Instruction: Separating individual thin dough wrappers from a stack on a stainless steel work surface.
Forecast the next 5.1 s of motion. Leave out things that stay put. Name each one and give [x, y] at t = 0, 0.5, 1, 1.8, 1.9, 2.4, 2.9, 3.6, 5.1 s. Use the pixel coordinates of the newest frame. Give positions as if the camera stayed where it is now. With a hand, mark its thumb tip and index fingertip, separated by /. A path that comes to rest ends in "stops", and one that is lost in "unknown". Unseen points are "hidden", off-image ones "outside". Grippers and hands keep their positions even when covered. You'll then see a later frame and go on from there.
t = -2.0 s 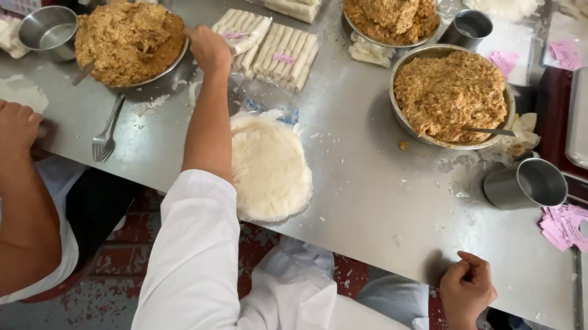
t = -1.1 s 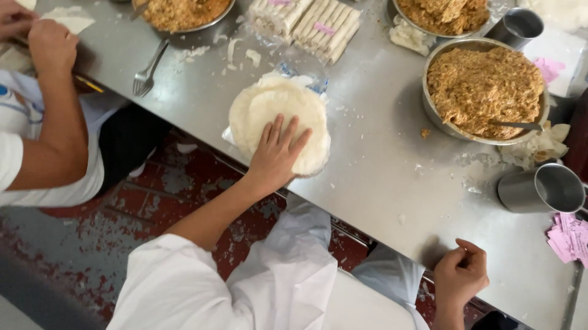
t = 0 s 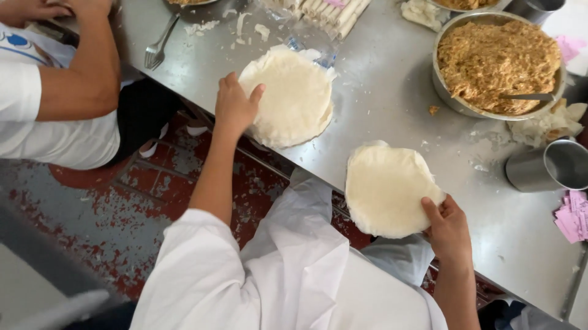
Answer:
stack of round dough wrappers: [288, 96] [290, 94] [311, 96] [435, 145] [410, 176] [400, 179] [394, 190] [391, 199] [391, 196]
left hand: [264, 87]/[236, 77] [271, 75]/[240, 58] [289, 74]/[284, 61] [384, 104]/[392, 76] [376, 146]/[382, 123] [402, 242]/[420, 224] [387, 174]/[384, 181] [394, 247]/[396, 221] [244, 76]/[252, 69]
right hand: [425, 199]/[428, 192] [422, 198]/[424, 195] [424, 199]/[425, 196] [444, 199]/[441, 193] [457, 208]/[458, 198] [455, 208]/[450, 197] [414, 200]/[447, 202] [412, 222]/[413, 216] [439, 190]/[442, 209]

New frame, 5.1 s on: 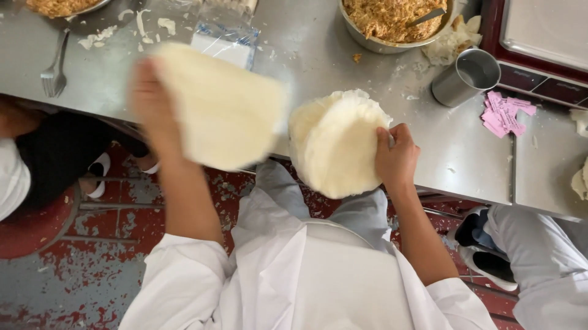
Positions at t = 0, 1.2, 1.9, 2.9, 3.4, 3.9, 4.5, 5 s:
stack of round dough wrappers: [340, 144] [346, 141] [349, 133] [349, 133] [349, 133] [349, 133] [354, 142] [345, 136]
thin dough wrapper: hidden hidden [340, 158] [350, 180] [272, 121] [336, 139] [213, 73] [213, 73]
left hand: [153, 68]/[159, 59] [218, 55]/[222, 55] [360, 166]/[364, 166] [345, 156]/[347, 153] [250, 86]/[247, 118] [337, 122]/[336, 134] [239, 80]/[232, 57] [374, 160]/[376, 161]
right hand: [383, 128]/[391, 144] [390, 138]/[405, 131] [366, 172]/[368, 170] [385, 158]/[379, 166] [491, 154]/[483, 172] [405, 161]/[389, 145] [404, 171]/[411, 183] [396, 162]/[388, 162]

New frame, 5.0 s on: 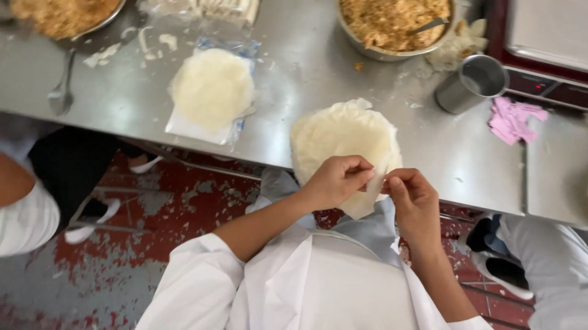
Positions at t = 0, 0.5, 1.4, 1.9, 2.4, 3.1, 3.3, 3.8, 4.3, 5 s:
torn thin dough wrapper: [360, 179] [359, 172] [379, 190] [382, 201] [388, 192] [360, 211] [301, 128] [122, 229] [31, 263] hidden
left hand: [372, 174]/[375, 175] [372, 180]/[373, 177] [384, 202]/[377, 197] [363, 185]/[372, 178] [371, 152]/[354, 172] [371, 189]/[371, 177] [259, 140]/[268, 144] [71, 227]/[69, 226] [81, 221]/[83, 224] [291, 266]/[296, 247]
right hand: [394, 176]/[387, 176] [381, 181]/[386, 176] [399, 200]/[409, 188] [412, 202]/[406, 201] [435, 178]/[448, 215] [382, 183]/[369, 157] [388, 176]/[382, 157] [397, 172]/[394, 166] [405, 177]/[400, 172] [476, 309]/[477, 298]

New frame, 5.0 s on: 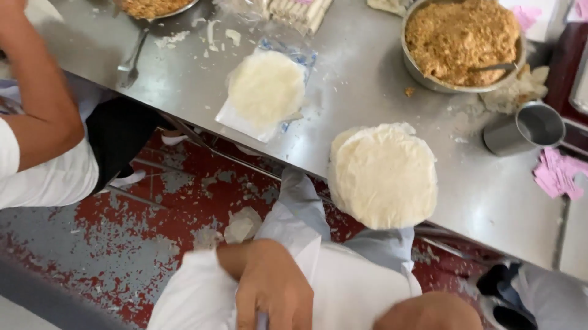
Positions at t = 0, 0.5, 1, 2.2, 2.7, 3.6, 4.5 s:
left hand: [318, 268]/[325, 251] [409, 234]/[409, 208] [404, 206]/[398, 204] [305, 180]/[296, 174] [312, 195]/[308, 195] [378, 191]/[372, 191] [382, 179]/[372, 176]
right hand: outside [440, 271]/[425, 290] [437, 205]/[434, 209] [428, 200]/[423, 203] [402, 199]/[407, 206] [411, 205]/[409, 214] [409, 185]/[406, 190]

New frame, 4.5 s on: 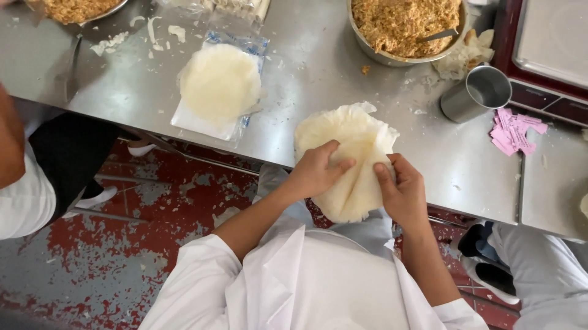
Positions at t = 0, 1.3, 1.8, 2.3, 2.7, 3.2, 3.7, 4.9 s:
stack of round dough wrappers: [346, 160] [351, 146] [351, 146] [351, 149] [361, 153] [350, 145] stops
thin dough wrapper: hidden hidden hidden hidden hidden hidden [357, 157] [352, 170]
left hand: [350, 161]/[341, 159] [369, 174]/[367, 178] [365, 167]/[352, 164] [343, 162]/[331, 169] [288, 110]/[291, 127] [353, 151]/[353, 151] [370, 173]/[369, 171] [349, 161]/[342, 169]
right hand: [377, 163]/[376, 168] [369, 184]/[376, 187] [372, 181]/[375, 192] [402, 170]/[398, 168] [402, 157]/[399, 173] [399, 169]/[378, 161] [387, 176]/[378, 173] [387, 182]/[380, 188]

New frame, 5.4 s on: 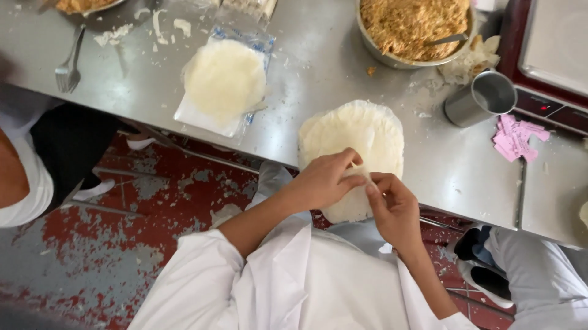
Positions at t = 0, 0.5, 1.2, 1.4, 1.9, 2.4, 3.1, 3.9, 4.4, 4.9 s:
thin dough wrapper: [351, 188] [361, 186] [350, 194] [323, 114] [229, 74] stops
left hand: [365, 181]/[356, 165] [351, 158]/[346, 166] [366, 169]/[335, 175] [297, 100]/[286, 81] [241, 86]/[232, 61] [374, 168]/[374, 171] [381, 179]/[380, 178] [375, 191]/[367, 192] [368, 181]/[359, 187] [366, 185]/[364, 184]
right hand: [370, 187]/[377, 200] [400, 169]/[396, 180] [380, 172]/[361, 151] [410, 176]/[394, 160] [400, 178]/[397, 184] [397, 172]/[390, 169] [391, 181]/[389, 185] [384, 186]/[381, 194] [382, 192]/[379, 198] [371, 189]/[366, 193]

